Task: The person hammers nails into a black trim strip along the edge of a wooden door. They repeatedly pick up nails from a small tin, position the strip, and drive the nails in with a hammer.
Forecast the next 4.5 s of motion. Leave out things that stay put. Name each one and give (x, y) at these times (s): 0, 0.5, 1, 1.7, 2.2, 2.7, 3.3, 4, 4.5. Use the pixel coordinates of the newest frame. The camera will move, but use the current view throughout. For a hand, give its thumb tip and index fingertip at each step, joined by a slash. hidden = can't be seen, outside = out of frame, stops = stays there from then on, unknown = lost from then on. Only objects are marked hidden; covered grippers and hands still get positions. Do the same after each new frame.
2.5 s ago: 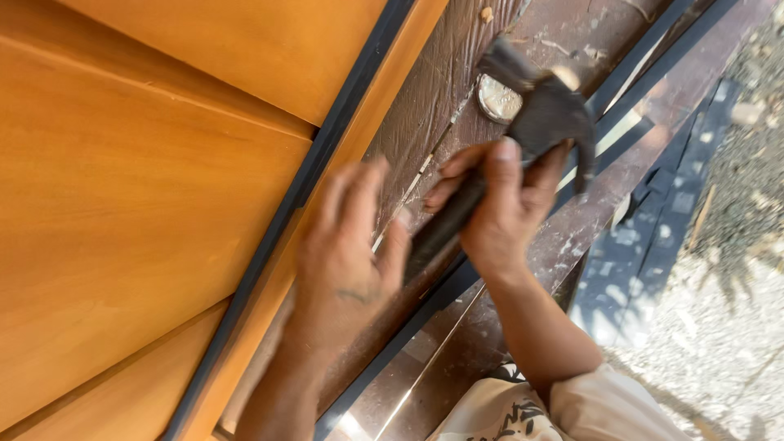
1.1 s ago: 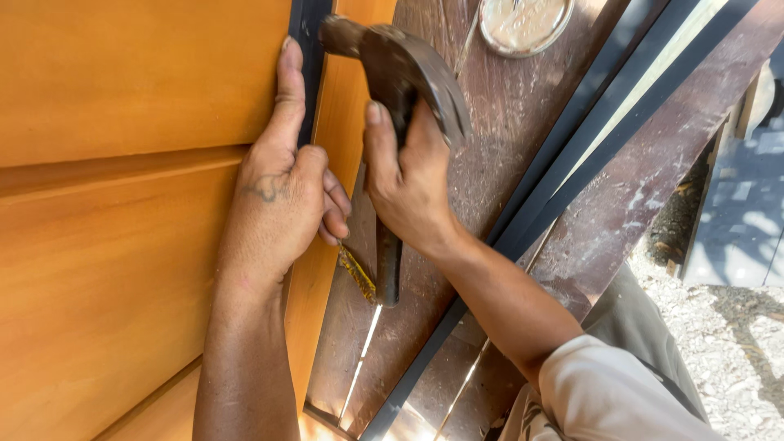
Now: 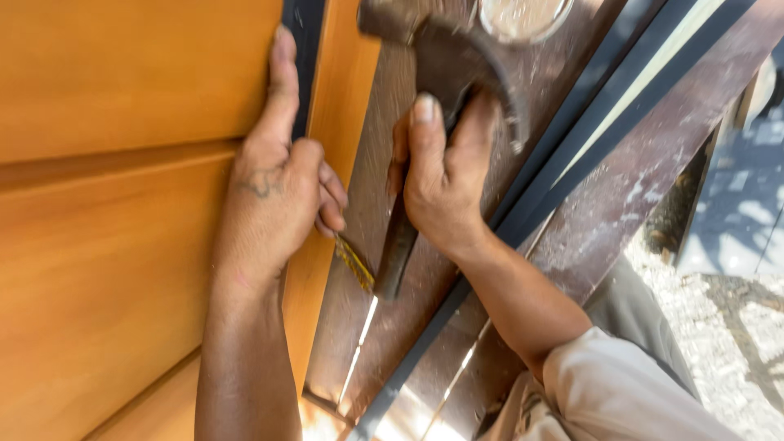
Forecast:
claw hammer: (425, 135) (410, 171) (408, 143) outside outside outside outside outside outside
left hand: (307, 159)/(277, 37) (309, 158)/(284, 39) (305, 156)/(277, 38) (366, 145)/(309, 64) (495, 51)/(489, 50) outside (530, 8)/outside (479, 248)/(480, 253) outside
right hand: (424, 120)/(431, 106) (411, 124)/(406, 128) (415, 93)/(402, 97) outside unknown

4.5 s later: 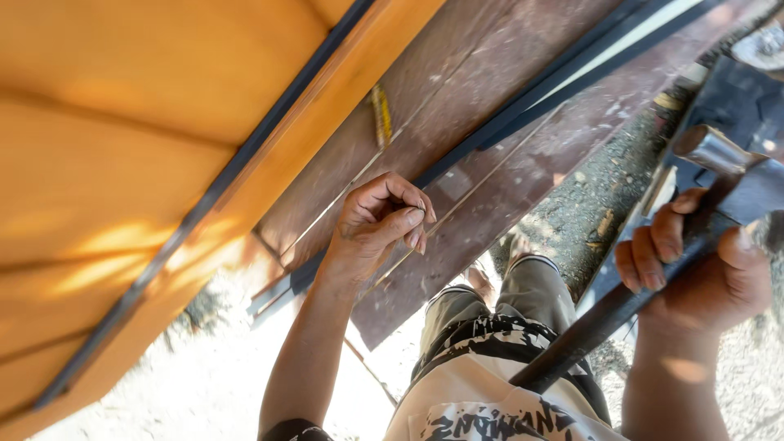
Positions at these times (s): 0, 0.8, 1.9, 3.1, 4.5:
claw hammer: (662, 263) (564, 384) (417, 197) (409, 92) (426, 89)
small nail: (424, 220) (374, 326) outside outside outside
left hand: (417, 211)/(416, 208) (374, 333)/(370, 331) outside outside outside
right hand: (745, 238)/(686, 229) (607, 355)/(577, 336) (435, 165)/(432, 152) (432, 73)/(416, 68) (448, 67)/(443, 54)

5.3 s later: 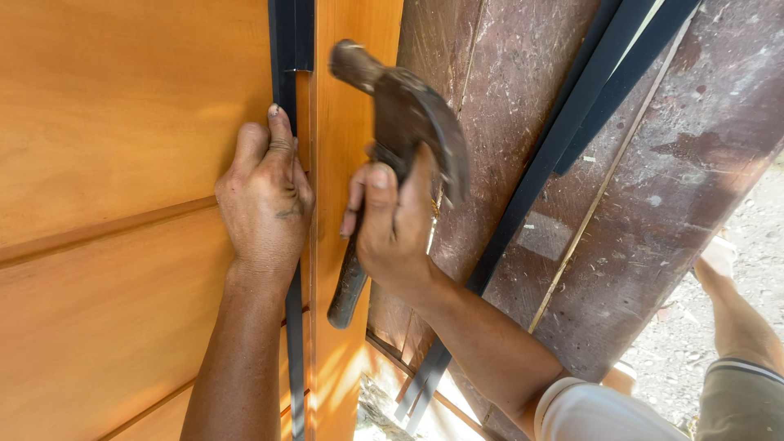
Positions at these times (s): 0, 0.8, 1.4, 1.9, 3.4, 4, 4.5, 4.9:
claw hammer: (382, 184) (401, 179) (377, 161) (361, 178) hidden outside hidden hidden
left hand: (282, 141)/(280, 105) (282, 144)/(282, 109) (279, 138)/(277, 104) (285, 144)/(283, 115) (518, 371)/(471, 336) outside (536, 135)/(472, 126) (454, 71)/(394, 83)
right hand: (375, 168)/(366, 151) (386, 164)/(380, 149) (364, 155)/(359, 143) (351, 156)/(351, 148) unknown

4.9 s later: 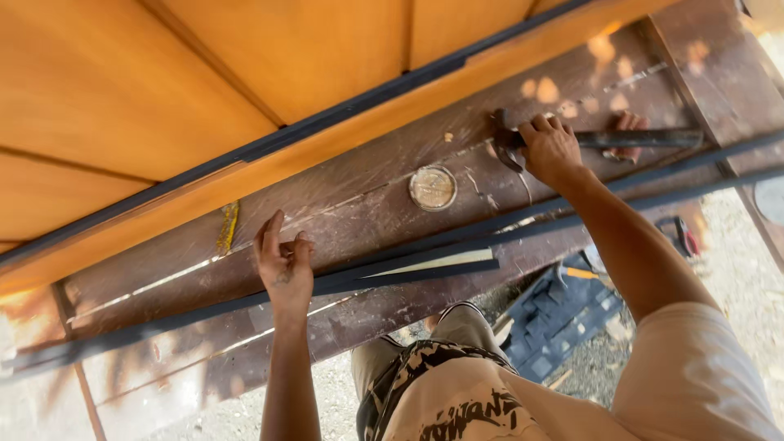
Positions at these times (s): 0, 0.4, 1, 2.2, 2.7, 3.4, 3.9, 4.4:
claw hammer: (586, 140) (547, 142) (539, 142) stops
left hand: (301, 231)/(279, 207) (293, 190)/(244, 171) (297, 167)/(237, 163) (274, 182)/(260, 167) (295, 175)/(237, 168) (289, 180)/(242, 163) (281, 179)/(281, 188) (279, 197)/(251, 170)
right hand: (525, 152)/(524, 129) (506, 130)/(515, 106) unknown

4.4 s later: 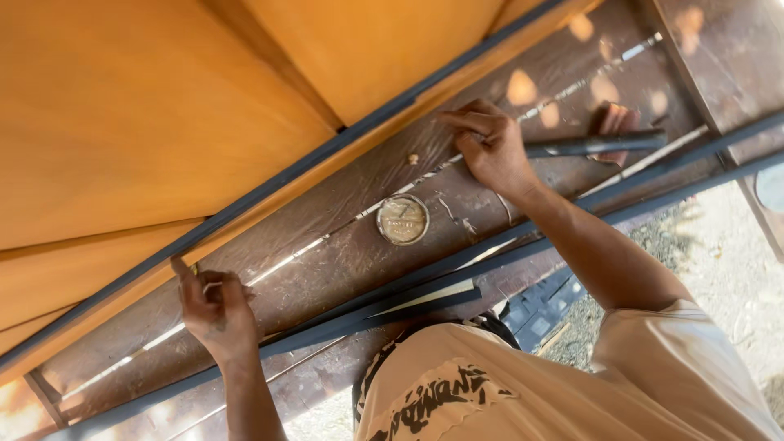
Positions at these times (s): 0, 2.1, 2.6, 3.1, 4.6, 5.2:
claw hammer: (566, 147) (368, 287) (400, 212) (399, 190) (571, 245) (501, 164)
short black trim strip: (306, 165) (306, 165) (306, 165) (306, 165) (279, 349) (211, 364)
left hand: (229, 287)/(191, 261) (358, 306)/(346, 284) (344, 271)/(327, 263) (341, 252)/(325, 243) (299, 346)/(305, 341) (171, 391)/(179, 376)

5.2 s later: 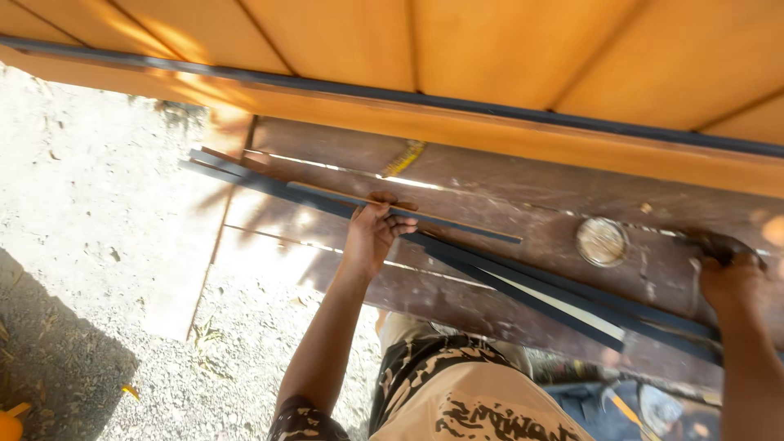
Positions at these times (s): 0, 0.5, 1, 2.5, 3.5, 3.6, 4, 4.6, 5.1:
claw hammer: (741, 260) (626, 260) (626, 260) (626, 260) (626, 260) (626, 260) (626, 260) (626, 260) hidden
short black trim strip: (404, 213) (349, 147) (354, 118) (345, 110) (335, 104) (328, 104) (333, 103) (313, 99) (309, 99)
left hand: (382, 204)/(391, 200) (304, 135)/(313, 131) (299, 109)/(315, 113) (245, 84)/(230, 84) (212, 81)/(199, 77) (208, 80)/(194, 75) (216, 79)/(193, 74) (204, 74)/(179, 71) (202, 78)/(178, 72)
right hand: (700, 251)/(735, 252) (442, 215)/(440, 204) (412, 130)/(416, 137) (441, 121)/(455, 125) (386, 127)/(411, 111) (380, 129)/(406, 111) (377, 130)/(405, 112) (362, 134)/(394, 111) (349, 136)/(380, 106)

